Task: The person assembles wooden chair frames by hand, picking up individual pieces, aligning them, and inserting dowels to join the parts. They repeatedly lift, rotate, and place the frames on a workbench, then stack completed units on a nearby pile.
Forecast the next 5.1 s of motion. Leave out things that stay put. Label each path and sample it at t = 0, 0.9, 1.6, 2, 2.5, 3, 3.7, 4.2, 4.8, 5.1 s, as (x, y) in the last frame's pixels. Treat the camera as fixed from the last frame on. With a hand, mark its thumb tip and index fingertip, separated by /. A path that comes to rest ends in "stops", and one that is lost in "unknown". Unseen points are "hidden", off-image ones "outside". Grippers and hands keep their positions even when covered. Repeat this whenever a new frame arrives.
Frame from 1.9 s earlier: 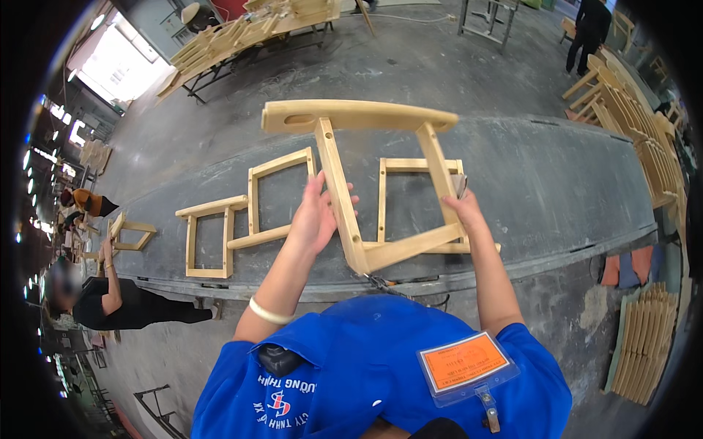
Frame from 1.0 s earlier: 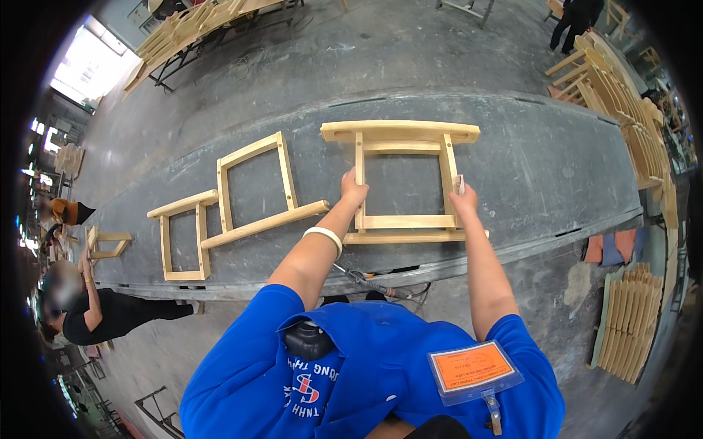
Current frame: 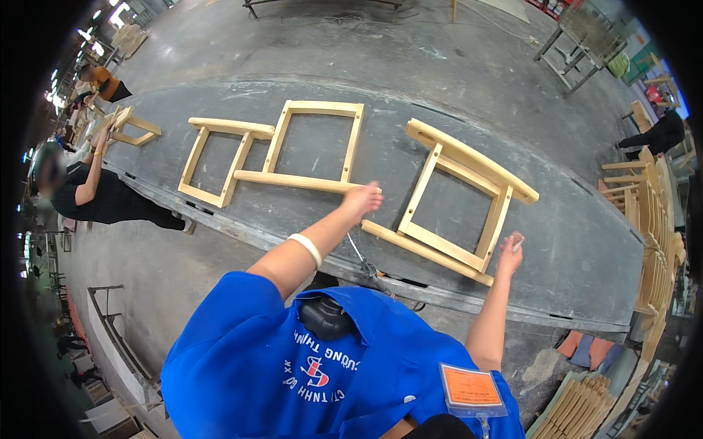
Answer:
wooden chair side frame: (461, 198) (467, 196) (417, 165) (374, 150) (358, 151) stops
wooden chair side frame: (448, 217) (452, 217) (403, 188) (365, 174) (354, 176) stops
wooden chair side frame: (312, 148) (310, 155) (262, 158) (217, 145) (186, 143) (174, 168) (187, 148) (179, 151) stops
wooden chair side frame: (220, 158) (220, 158) (220, 158) (220, 158) (220, 158) (219, 156) (200, 105) (206, 118) (171, 130) (138, 131)
folded sandpaper: (517, 244) (499, 233) (458, 196) (418, 177) (373, 123) (261, 130) (299, 86) (337, 130) (355, 148) (340, 134)
left hand: (377, 183)/(377, 191) (325, 177)/(327, 182) (244, 204)/(255, 206) (196, 187)/(207, 189) (167, 175)/(179, 176) (157, 202)/(168, 203) (180, 167)/(187, 171) (196, 137)/(211, 140) (153, 147)/(170, 146) (131, 152)/(149, 147)
right hand: (508, 236)/(511, 237) (486, 242)/(491, 234) (446, 207)/(450, 201) (406, 191)/(413, 183) (360, 130)/(370, 120) (264, 137)/(266, 130) (295, 98)/(305, 82) (323, 135)/(340, 119) (335, 146)/(351, 138) (319, 129)/(335, 119)

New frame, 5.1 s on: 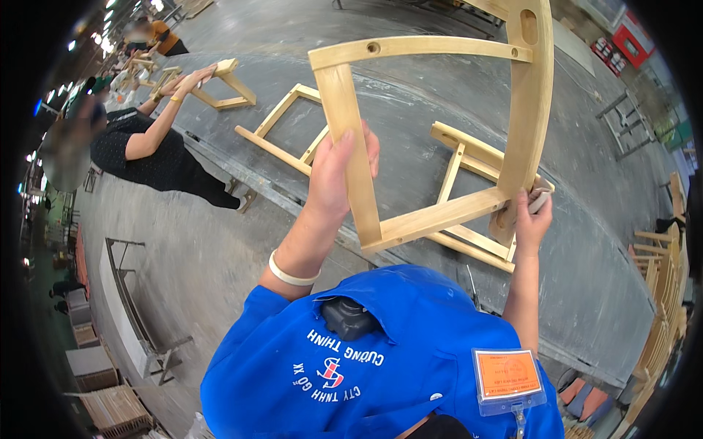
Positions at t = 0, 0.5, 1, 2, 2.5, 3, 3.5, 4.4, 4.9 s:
wooden chair side frame: (439, 126) (411, 90) (518, 80) (575, 134) (567, 119) (521, 91) (500, 74) (499, 101) (509, 137)
folded sandpaper: (538, 201) (415, 224) (307, 273) (282, 275) (289, 284) (292, 276) (517, 80) (479, 60) (566, 193)
small white sticker: hidden hidden hidden hidden hidden hidden (455, 58) (366, 66) (318, 22)
left hand: (347, 129)/(368, 133) (419, 37)/(408, 44) (465, 76)/(453, 63) (439, 119)/(454, 90) (434, 93)/(442, 75) (421, 67)/(425, 55) (397, 56)/(406, 52) (341, 83)/(397, 83) (294, 33)/(353, 54)
right hand: (524, 190)/(533, 184) (387, 238)/(383, 213) (312, 258)/(313, 244) (292, 266)/(289, 254) (296, 273)/(290, 263) (292, 258)/(296, 250) (458, 56)/(462, 61) (444, 47)/(450, 53) (578, 184)/(546, 179)

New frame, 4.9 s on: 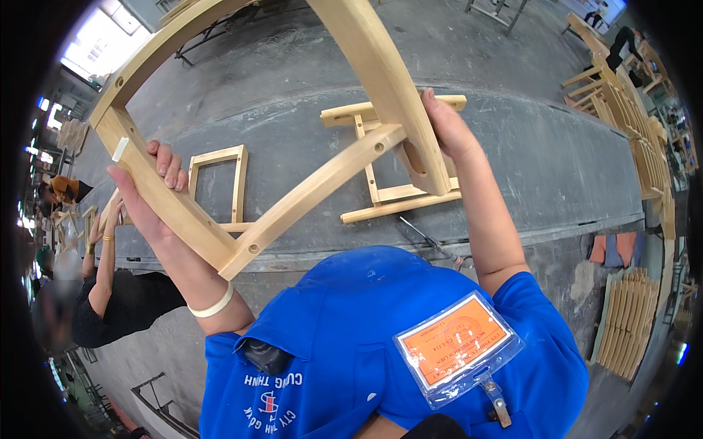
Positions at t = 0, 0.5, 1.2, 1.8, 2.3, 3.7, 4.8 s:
wooden chair side frame: (269, 115) (292, 125) (242, 166) (263, 163) (210, 183) (229, 144) (250, 143)
folded sandpaper: (423, 97) (415, 93) (392, 104) (371, 113) (365, 215) (354, 187) (378, 198)
small white sticker: (120, 149) (139, 151) (131, 171) (123, 195) hidden hidden hidden
left hand: (111, 171)/(157, 146) (134, 161)/(161, 155) (87, 163)/(123, 132) (121, 217)/(149, 171) (64, 199)/(78, 152) (241, 131)/(248, 110) (258, 174)/(253, 139)
right hand: (425, 81)/(399, 99) (422, 100)/(396, 113) (392, 120)/(363, 133) (381, 126)/(364, 140) (364, 126)/(324, 149) (335, 212)/(341, 166) (362, 216)/(361, 197)

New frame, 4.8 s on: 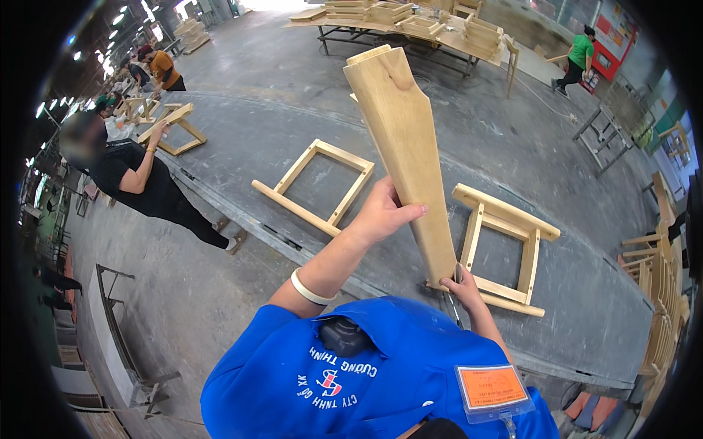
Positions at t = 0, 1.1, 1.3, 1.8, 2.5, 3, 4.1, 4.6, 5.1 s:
wooden chair side frame: (401, 170) (414, 209) (417, 205) (419, 204) (376, 180) (397, 160) (475, 170) (465, 161) (466, 170)
folded sandpaper: (458, 274) (442, 165) (448, 139) (454, 153) (498, 233) (446, 275) (481, 276) (489, 271) (488, 256)
left hand: (421, 206)/(428, 176) (436, 228)/(437, 209) (440, 227)/(440, 208) (439, 225)/(441, 211) (332, 132)/(352, 128) (271, 145)/(283, 109) (340, 213)/(389, 199) (364, 161)/(375, 173) (328, 154)/(370, 143)
right hand: (439, 281)/(443, 266) (423, 152)/(449, 161) (431, 138)/(455, 150) (434, 147)/(459, 157) (485, 216)/(485, 216) (457, 250)/(422, 250) (469, 285)/(464, 268) (467, 279)/(480, 255) (465, 263)/(483, 238)

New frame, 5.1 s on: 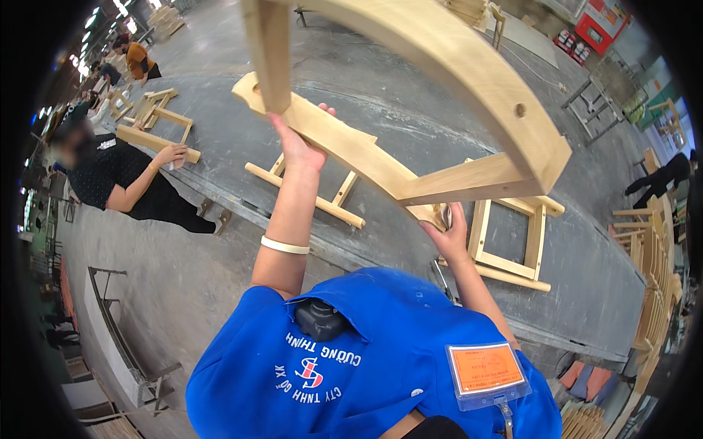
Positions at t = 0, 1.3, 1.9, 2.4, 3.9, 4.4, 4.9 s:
wooden chair side frame: (510, 228) (510, 228) (510, 228) (510, 228) (512, 230) (478, 209) (462, 200)
wooden chair side frame: (502, 247) (502, 247) (502, 247) (502, 247) (507, 246) (469, 226) (450, 219)
wooden chair side frame: (395, 115) (361, 144) (340, 149) stops
folded sandpaper: (447, 216) (425, 191) (378, 180) (370, 185) (493, 233) (449, 205) (429, 194)
small white sticker: hidden (321, 199) (289, 173) stops
left hand: (259, 119)/(304, 102) (311, 127)/(315, 137) (302, 144)/(301, 141) (303, 150)/(304, 142) (318, 269)/(318, 263) (324, 311)/(336, 312) (320, 323)/(332, 313)
right hand: (422, 224)/(442, 197) (403, 196)/(413, 184) (365, 182)/(380, 173) (357, 188)/(375, 178) (481, 229)/(482, 232) (436, 200)/(440, 206) (415, 188)/(420, 195)

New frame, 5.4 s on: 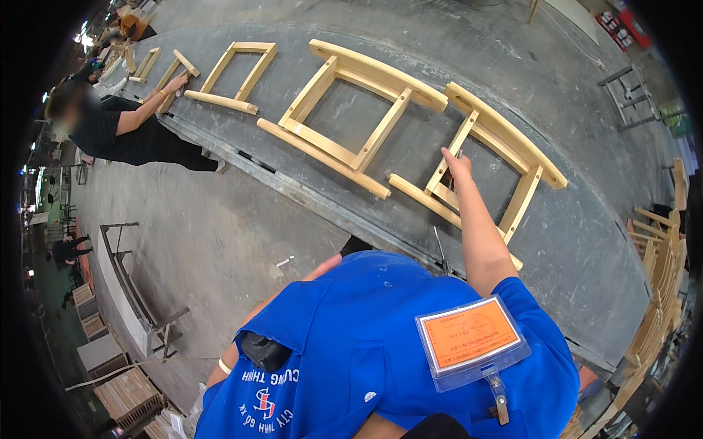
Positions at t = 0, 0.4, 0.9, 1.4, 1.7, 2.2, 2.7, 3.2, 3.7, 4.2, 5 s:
wooden chair side frame: (491, 170) (492, 172) (493, 171) (491, 168) (494, 173) (491, 173) (488, 173) (488, 171) (488, 173) (488, 168) (473, 157)
folded sandpaper: (456, 160) (454, 177) (456, 179) (456, 177) (468, 177) (492, 125) (466, 89) (460, 86) (463, 89) (493, 137) (455, 177)
left hand: (332, 271)/(339, 250) (303, 294)/(317, 272) (303, 281)/(321, 261) (309, 268)/(327, 249) (294, 292)/(312, 283) (454, 179)/(450, 151) (448, 178)/(453, 150) (448, 180)/(452, 151) (450, 179)/(454, 151) (456, 176)/(457, 148) (243, 113)/(244, 118)
right hand: (443, 149)/(447, 158) (444, 150)/(451, 156) (445, 152)/(449, 158) (446, 150)/(451, 156) (480, 148)/(471, 157) (485, 100)/(482, 102) (454, 91)/(461, 90) (453, 93)/(459, 92) (450, 93)/(459, 89) (480, 133)/(487, 127) (441, 176)/(446, 172)

